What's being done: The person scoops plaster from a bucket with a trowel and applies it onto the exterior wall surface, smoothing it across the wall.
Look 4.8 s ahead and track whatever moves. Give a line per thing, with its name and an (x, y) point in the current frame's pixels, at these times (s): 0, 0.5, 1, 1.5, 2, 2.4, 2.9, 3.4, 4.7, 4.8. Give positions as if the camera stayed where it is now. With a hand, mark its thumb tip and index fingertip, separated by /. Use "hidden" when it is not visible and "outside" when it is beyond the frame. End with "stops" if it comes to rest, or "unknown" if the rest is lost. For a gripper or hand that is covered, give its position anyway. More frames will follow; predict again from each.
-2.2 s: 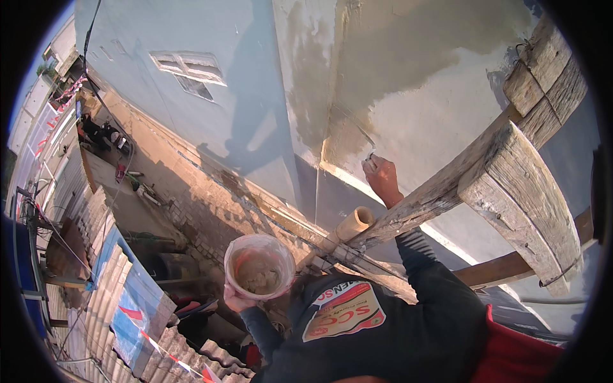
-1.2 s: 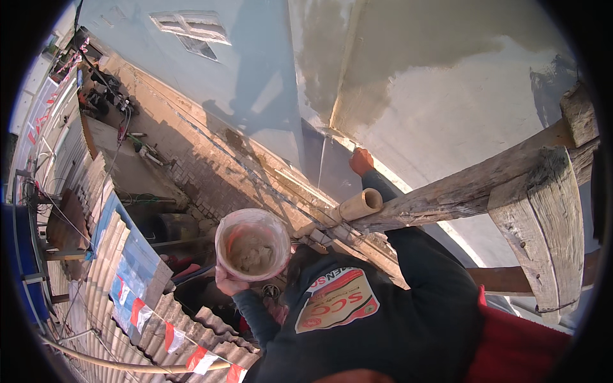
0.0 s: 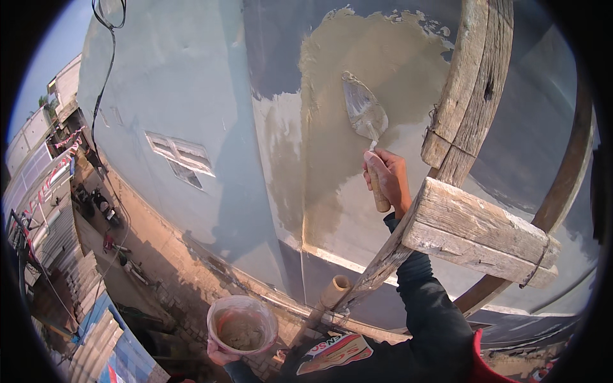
pink plaster bucket: (242, 326) (238, 342) (241, 338) (246, 337) (248, 336) (247, 336) (247, 341) (243, 348) stops
metal trowel with wooden handle: (366, 115) (369, 111) (356, 118) (342, 78) (333, 125) (335, 171) (332, 208) (328, 233) (318, 226) (317, 211)
left hand: (209, 338)/(212, 326) (206, 349)/(209, 338) (208, 355)/(211, 344) (216, 354)/(217, 341) (218, 352)/(219, 340) (217, 351)/(218, 340) (218, 358)/(218, 348) (212, 363)/(214, 355) stops
right hand: (371, 154)/(366, 156) (379, 148)/(379, 160) (357, 160)/(352, 157) (350, 115)/(342, 121) (346, 157)/(339, 163) (344, 199)/(341, 203) (341, 230)/(342, 237) (337, 241)/(341, 240) (326, 241)/(331, 246) (327, 232)/(332, 236)

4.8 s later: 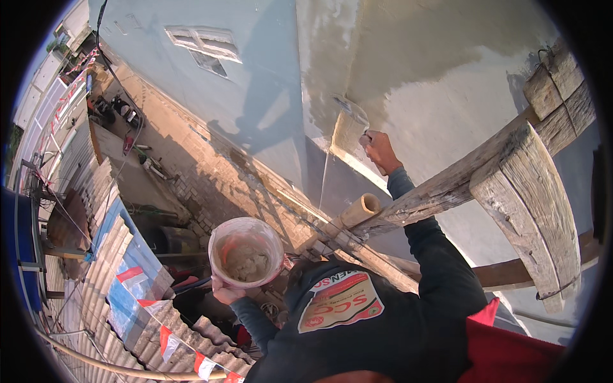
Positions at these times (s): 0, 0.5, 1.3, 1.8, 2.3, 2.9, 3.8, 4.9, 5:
pink plaster bucket: (246, 253) (249, 250) (248, 217) (249, 214) (250, 228) (245, 215) (226, 247) (229, 252) (229, 253)
metal trowel with wooden handle: (356, 114) (365, 119) (428, 249) (310, 219) (243, 218) (283, 180) (335, 118) (321, 85) (311, 88)
left hand: (213, 276)/(214, 265) (215, 270)/(216, 257) (208, 232)/(214, 217) (206, 224)/(216, 210) (208, 236)/(214, 222) (191, 234)/(203, 216) (185, 265)/(195, 251) (193, 271)/(200, 258) (192, 269)/(200, 257)
right hand: (363, 140)/(368, 147) (370, 151)/(369, 159) (434, 282)/(440, 279) (341, 264)/(343, 252) (276, 228)/(272, 224) (319, 217)/(321, 201) (320, 141)/(319, 139) (277, 71)/(293, 82) (274, 83)/(292, 91)

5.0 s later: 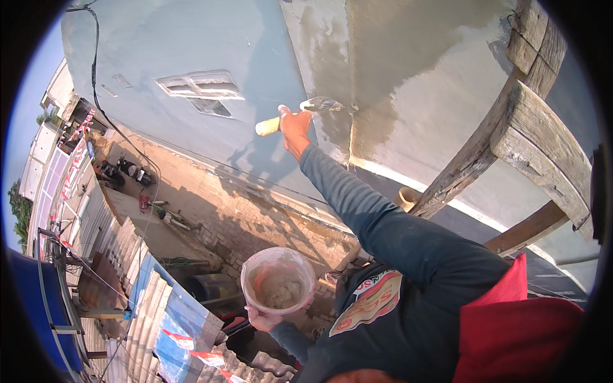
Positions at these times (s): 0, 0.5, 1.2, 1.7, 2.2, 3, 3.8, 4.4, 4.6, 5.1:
pink plaster bucket: (278, 282) (279, 270) (287, 268) (283, 264) (278, 249) (287, 294) (294, 291) (302, 291) (307, 299) (308, 290)
metal trowel with wooden handle: (321, 105) (354, 142) (363, 123) (410, 241) (473, 202) (372, 131) (372, 129) (370, 122) (366, 122) (366, 137)
left hand: (244, 306)/(249, 293) (244, 294)/(249, 282) (257, 289)/(259, 277) (247, 283)/(253, 273) (240, 269)/(246, 258) (254, 319)/(258, 310) (262, 319)/(266, 309) (271, 324)/(272, 314) (275, 331)/(277, 322) (277, 322)/(278, 314)
right hand: (286, 108)/(304, 113) (352, 169)/(354, 167) (379, 146)/(385, 141) (455, 264)/(453, 250) (480, 235)/(479, 235) (386, 152)/(390, 156) (387, 158)/(389, 160) (380, 150)/(375, 153) (374, 149)/(370, 152) (369, 163)/(370, 166)

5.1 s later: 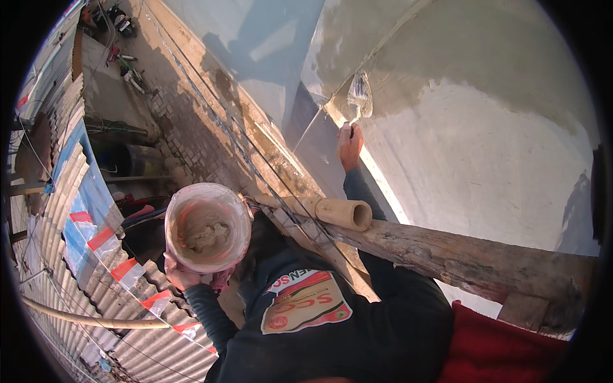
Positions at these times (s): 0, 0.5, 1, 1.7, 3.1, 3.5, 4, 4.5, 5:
pink plaster bucket: (208, 228) (215, 215) (211, 222) (208, 222) (206, 234) (204, 231) (202, 221) (201, 235) (205, 238)
metal trowel with wooden handle: (360, 97) (376, 103) (415, 55) (411, 63) (370, 85) (386, 103) (368, 91) (417, 49) (377, 72)
left hand: (164, 254)/(170, 242) (170, 235)/(178, 219) (170, 245)/(177, 229) (168, 245)/(174, 230) (166, 261)/(173, 249) (165, 255)/(172, 244) (162, 248)/(168, 235) (164, 263)/(169, 248) (168, 265)/(173, 253)
right hand: (346, 125)/(344, 128) (368, 144)/(373, 144) (402, 104)/(400, 117) (401, 115)/(399, 126) (347, 109)/(345, 108) (358, 121)/(358, 120) (346, 119)/(342, 119) (380, 84)/(370, 80) (357, 103)/(349, 105)

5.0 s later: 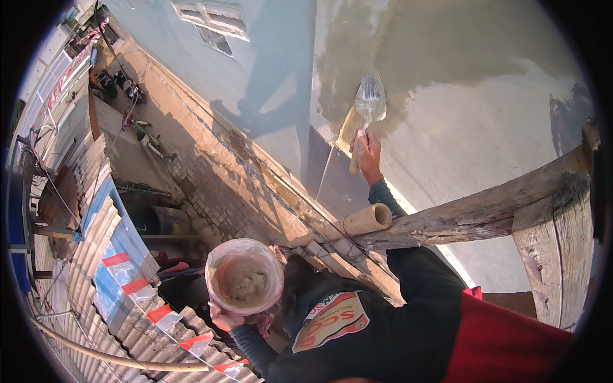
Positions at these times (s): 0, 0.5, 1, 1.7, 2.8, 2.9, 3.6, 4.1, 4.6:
pink plaster bucket: (244, 277) (242, 292) (246, 282) stops
metal trowel with wooden handle: (371, 100) (355, 125) (364, 147) (348, 152) (357, 122) (356, 124) (349, 142) (349, 132) (352, 151)
left hand: (208, 303)/(213, 293) (210, 316)/(212, 307) (212, 308)/(214, 298) (210, 305)/(212, 296) unknown
right hand: (361, 131)/(355, 135) (348, 148)/(344, 152) (357, 171)/(362, 173) (357, 170)/(363, 166) (361, 149)/(365, 155) (361, 151)/(365, 157) (353, 158)/(358, 163) (362, 155)/(367, 160) (362, 165)/(366, 161)

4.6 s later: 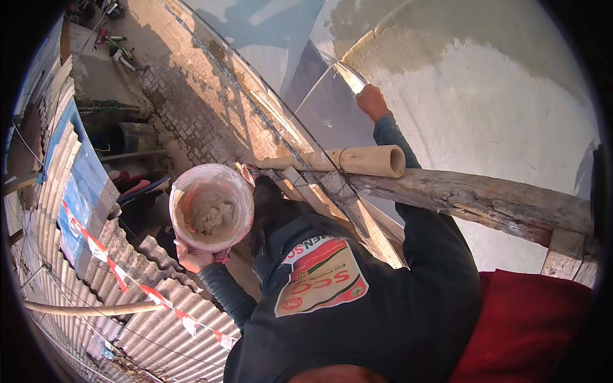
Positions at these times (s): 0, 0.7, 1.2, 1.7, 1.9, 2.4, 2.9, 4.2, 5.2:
metal trowel with wooden handle: (352, 78) (357, 66) (379, 66) (356, 66) (358, 64) (358, 61) (362, 57) (331, 76) (357, 51)
left hand: (175, 240)/(179, 227) (176, 237)/(181, 225) (177, 236)/(183, 224) (179, 236)/(183, 223) (181, 235)/(185, 222) (181, 234)/(185, 220) (180, 231)/(184, 217) (169, 248)/(170, 236) (167, 226)/(172, 214)
right hand: (360, 95)/(365, 92) (365, 83)/(371, 82) (386, 88)/(394, 89) (367, 78)/(372, 78) (368, 76)/(374, 76) (369, 71)/(374, 72) (373, 63)/(375, 66) (332, 85)/(325, 84) (356, 58)/(353, 57)

